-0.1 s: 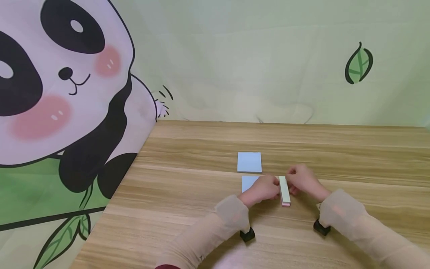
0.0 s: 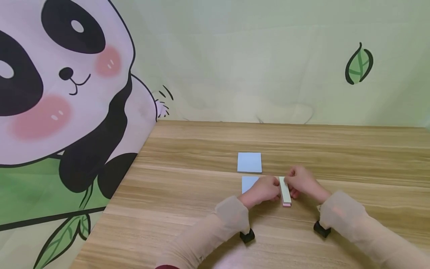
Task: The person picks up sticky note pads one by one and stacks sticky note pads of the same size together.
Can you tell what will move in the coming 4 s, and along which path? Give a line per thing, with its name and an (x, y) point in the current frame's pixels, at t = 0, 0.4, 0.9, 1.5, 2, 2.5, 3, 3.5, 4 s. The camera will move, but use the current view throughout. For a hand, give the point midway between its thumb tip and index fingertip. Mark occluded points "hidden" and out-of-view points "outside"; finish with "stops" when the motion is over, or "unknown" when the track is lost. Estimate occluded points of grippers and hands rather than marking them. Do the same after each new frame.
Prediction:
left hand: (273, 188) (274, 189) (274, 195) (274, 196) (273, 200) (274, 198) (276, 201) (276, 196) (275, 196)
right hand: (278, 176) (278, 180) (279, 184) (280, 187) (280, 191) (283, 180) (274, 171) stops

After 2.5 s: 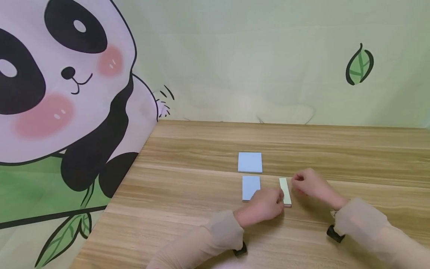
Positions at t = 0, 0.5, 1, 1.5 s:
right hand: (284, 180) (274, 171) stops

